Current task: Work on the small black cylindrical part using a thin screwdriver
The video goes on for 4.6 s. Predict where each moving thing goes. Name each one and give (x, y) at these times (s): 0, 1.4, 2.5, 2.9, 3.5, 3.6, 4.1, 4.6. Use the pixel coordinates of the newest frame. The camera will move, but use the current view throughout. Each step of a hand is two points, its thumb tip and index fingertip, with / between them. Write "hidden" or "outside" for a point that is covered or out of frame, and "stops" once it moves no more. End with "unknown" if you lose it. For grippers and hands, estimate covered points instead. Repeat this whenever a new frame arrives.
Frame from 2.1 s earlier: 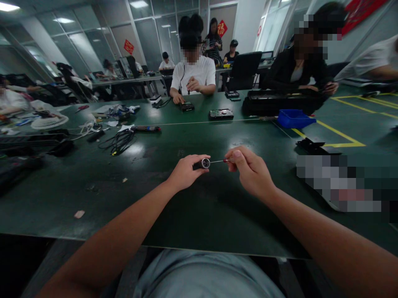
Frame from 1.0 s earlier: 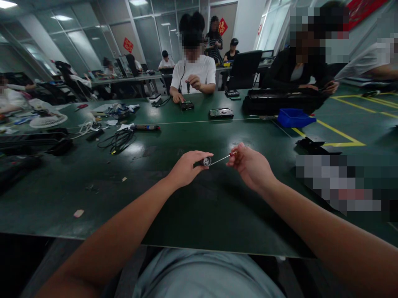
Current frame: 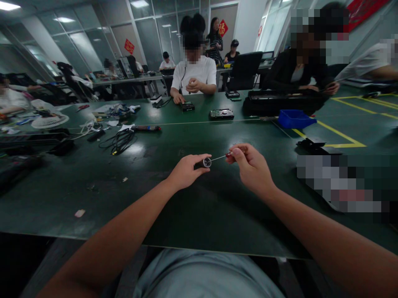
small black cylindrical part with silver rim: (203, 163) (202, 162) (196, 161) (187, 158) (175, 154) (163, 150) (104, 153) (46, 172)
left hand: (208, 169)/(211, 156) (207, 168)/(211, 155) (202, 162)/(201, 159) (205, 167)/(205, 166) (183, 144)/(184, 147) (169, 139)/(169, 142) (108, 147)/(112, 144) (51, 168)/(48, 164)
right hand: (233, 148)/(230, 151) (234, 147)/(229, 151) (243, 142)/(237, 147) (242, 142)/(237, 147) (243, 141)/(237, 146) (243, 140)/(237, 146) stops

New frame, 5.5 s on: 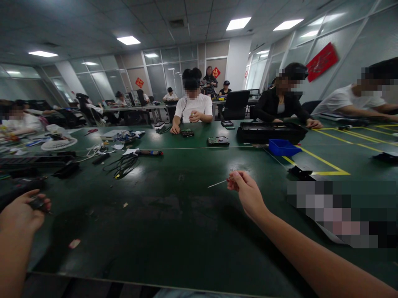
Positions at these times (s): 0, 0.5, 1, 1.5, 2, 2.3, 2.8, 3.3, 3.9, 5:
small black cylindrical part with silver rim: (37, 204) (93, 181) (170, 173) (196, 183) (200, 182) (199, 184) (201, 186) stops
thin screwdriver with red handle: (226, 180) (227, 181) (227, 181) (228, 181) (226, 182) (225, 183) (224, 180) (223, 182) stops
left hand: (42, 203)/(40, 195) (98, 178)/(99, 169) (173, 169)/(177, 162) (198, 179)/(203, 173) (206, 189)/(207, 180) (204, 190)/(207, 179) (205, 192)/(208, 181) stops
right hand: (233, 171)/(229, 176) (233, 171)/(229, 177) (233, 172)/(230, 177) (233, 172)/(230, 177) (232, 172)/(229, 178) (230, 174)/(228, 179) (231, 175)/(228, 177) (226, 178)/(224, 180) (225, 182)/(220, 187) (227, 181)/(225, 175)

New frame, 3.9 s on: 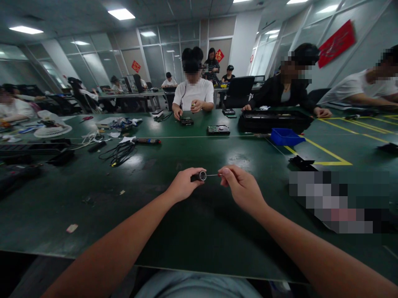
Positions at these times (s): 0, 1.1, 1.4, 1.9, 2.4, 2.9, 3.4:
right hand: (224, 170)/(218, 175) (225, 169)/(224, 163) (227, 166)/(223, 166) (230, 160)/(227, 166) (231, 161)/(228, 165) (228, 166)/(226, 170) (226, 166)/(224, 170)

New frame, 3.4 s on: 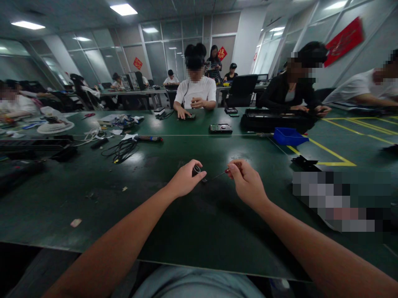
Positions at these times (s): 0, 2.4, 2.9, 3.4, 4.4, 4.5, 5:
small black cylindrical part with silver rim: (196, 171) hidden hidden (51, 173) (201, 171) (203, 177) (201, 174)
thin screwdriver with red handle: (226, 172) (223, 175) (224, 175) (224, 176) (224, 177) (224, 181) (225, 175)
right hand: (230, 164)/(227, 168) (226, 167)/(223, 171) (225, 167)/(223, 171) (226, 168)/(223, 172) (225, 169)/(223, 174) (223, 171)/(223, 177) (230, 166)/(226, 169)

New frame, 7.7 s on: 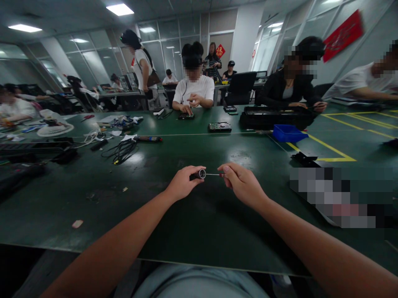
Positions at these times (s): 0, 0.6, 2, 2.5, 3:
thin screwdriver with red handle: (221, 175) (220, 174) (223, 171) (224, 171) (227, 167)
small round metal insert: (203, 175) (201, 173) (205, 178) (210, 180) (210, 180)
left hand: (203, 180)/(207, 169) (201, 179)/(205, 167) (204, 184)/(209, 172) (198, 173)/(199, 161) (208, 177)/(209, 173)
right hand: (224, 168)/(218, 171) (223, 170)/(218, 169) (227, 164)/(224, 168) (226, 165)/(224, 168) (231, 162)/(228, 165)

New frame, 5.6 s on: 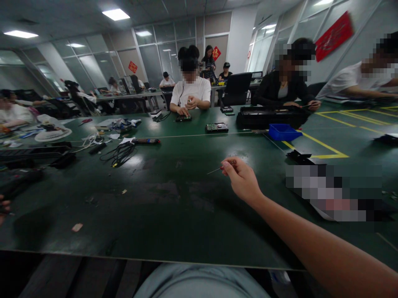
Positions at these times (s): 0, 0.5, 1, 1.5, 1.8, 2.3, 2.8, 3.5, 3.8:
small black cylindrical part with silver rim: hidden hidden hidden (141, 162) (186, 169) (200, 179) (195, 172) (198, 175) (198, 176)
small round metal insert: hidden hidden hidden hidden hidden (201, 179) (198, 171) (201, 175) (201, 176)
right hand: (224, 162)/(222, 166) (224, 163)/(221, 166) (223, 163)/(221, 167) (223, 164)/(221, 168) (221, 165)/(220, 169) (221, 166)/(219, 171) (221, 166)/(218, 164) (219, 166)/(223, 174) (221, 169)/(218, 171)

